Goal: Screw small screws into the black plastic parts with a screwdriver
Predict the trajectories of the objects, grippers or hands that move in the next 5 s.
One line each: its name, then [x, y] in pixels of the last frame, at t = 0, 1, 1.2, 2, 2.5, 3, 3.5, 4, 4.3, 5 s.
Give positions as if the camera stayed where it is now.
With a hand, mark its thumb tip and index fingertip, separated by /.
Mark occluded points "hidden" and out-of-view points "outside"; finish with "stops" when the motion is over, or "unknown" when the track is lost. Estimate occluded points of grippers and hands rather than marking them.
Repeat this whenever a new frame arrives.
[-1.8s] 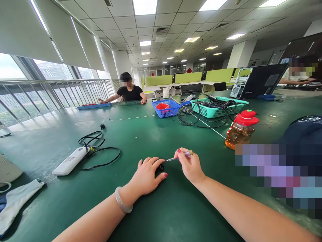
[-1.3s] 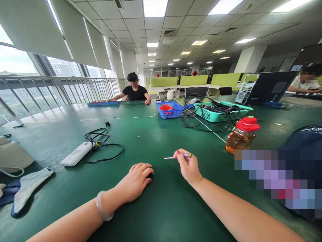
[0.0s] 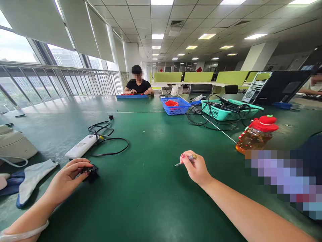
left hand: [92, 170]/[91, 168] [89, 165]/[88, 161] [93, 168]/[89, 164] [86, 170]/[88, 166] [87, 173]/[86, 164] [86, 174]/[89, 168] [87, 174]/[92, 165] [89, 176]/[96, 169] [88, 174]/[95, 168] [95, 177]/[99, 171]

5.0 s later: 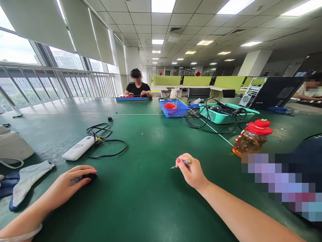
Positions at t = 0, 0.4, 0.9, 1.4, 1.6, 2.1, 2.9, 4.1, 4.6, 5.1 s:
small silver screwdriver: [182, 164] [181, 164] [181, 164] [182, 164] [181, 165] [181, 165] [181, 164] [181, 164] [183, 167] [175, 179]
bunch of small black plastic parts: [90, 177] [90, 177] [90, 177] [89, 176] [90, 176] [92, 176] [92, 176] [160, 166] [166, 163] [164, 162]
left hand: [92, 179]/[96, 172] [92, 181]/[98, 171] [88, 173]/[91, 168] [88, 173]/[90, 161] [92, 179]/[96, 162] [86, 181]/[99, 167] [88, 179]/[99, 168] [157, 168]/[165, 165] [167, 166]/[170, 155] [164, 167]/[166, 155]
right hand: [178, 158]/[178, 170] [178, 158]/[178, 170] [178, 158]/[179, 170] [178, 159]/[179, 170] [178, 159]/[179, 170] [178, 159]/[179, 170] [178, 159]/[179, 171] [177, 159]/[179, 171] [175, 163]/[179, 174] [167, 179]/[169, 179]

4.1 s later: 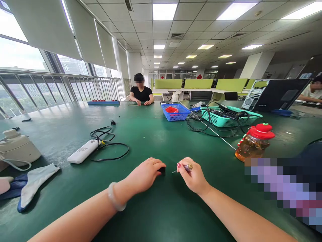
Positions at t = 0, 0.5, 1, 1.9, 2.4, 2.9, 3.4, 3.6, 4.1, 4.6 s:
small silver screwdriver: [183, 169] [185, 171] [176, 184] [178, 186] [174, 190] [179, 181] [180, 179] [180, 180] [180, 179] [183, 167]
bunch of small black plastic parts: [162, 170] [168, 167] [166, 167] stops
left hand: [159, 172]/[166, 169] [169, 170]/[172, 159] [166, 171]/[168, 159] [167, 171]/[168, 165] [166, 170]/[167, 164] [167, 170]/[167, 163] [167, 170]/[167, 163] [167, 170]/[167, 163] [166, 169]/[168, 159] [166, 169]/[168, 159]
right hand: [179, 163]/[181, 175] [177, 167]/[181, 178] [169, 183]/[170, 183] [171, 181]/[174, 186] [167, 186]/[172, 189] [172, 176]/[175, 182] [174, 175]/[175, 181] [174, 175]/[176, 182] [174, 174]/[176, 181] [178, 163]/[178, 168]

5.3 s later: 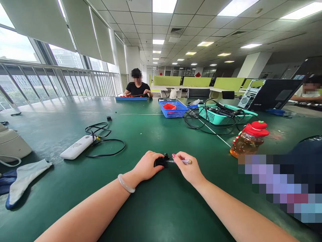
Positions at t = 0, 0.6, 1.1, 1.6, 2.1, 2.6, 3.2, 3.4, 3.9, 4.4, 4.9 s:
small silver screwdriver: [180, 162] [180, 164] [178, 173] [177, 170] [179, 166] [190, 144] [182, 157] [182, 158] [187, 157] [185, 158] [185, 159]
bunch of small black plastic parts: [162, 161] [161, 162] [162, 165] [162, 166] [163, 165] [161, 165] [162, 163] [160, 163] [163, 170] [126, 174] [78, 179]
left hand: [163, 168]/[165, 158] [163, 169]/[164, 158] [166, 175]/[167, 161] [166, 175]/[167, 163] [166, 171]/[169, 161] [154, 158]/[159, 155] [165, 171]/[165, 164] [163, 170]/[165, 157] [167, 173]/[168, 170] [137, 175]/[139, 174] [84, 169]/[82, 164]
right hand: [173, 154]/[178, 164] [173, 156]/[179, 168] [170, 166]/[176, 178] [170, 162]/[175, 174] [170, 159]/[174, 170] [188, 145]/[187, 143] [181, 150]/[178, 158] [181, 151]/[178, 159] [188, 145]/[186, 158] [185, 146]/[184, 159] [185, 146]/[184, 159]

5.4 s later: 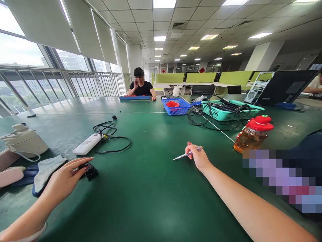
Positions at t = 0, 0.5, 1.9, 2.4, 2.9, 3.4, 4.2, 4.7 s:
left hand: [89, 166]/[92, 159] [91, 170]/[97, 164] [89, 172]/[95, 164] [87, 173]/[95, 164] [90, 171]/[94, 165] [93, 171]/[96, 167] [84, 171]/[89, 164] [88, 170]/[87, 162]

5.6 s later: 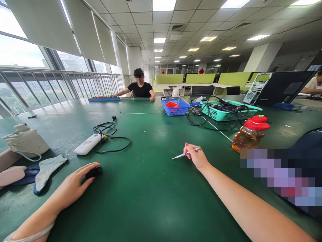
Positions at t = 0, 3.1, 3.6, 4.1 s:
small silver screwdriver: [186, 153] [174, 173] stops
bunch of small black plastic parts: [94, 173] [161, 162] stops
left hand: [95, 176]/[99, 163] [156, 161]/[159, 149] [156, 162]/[158, 145] [159, 164]/[161, 150]

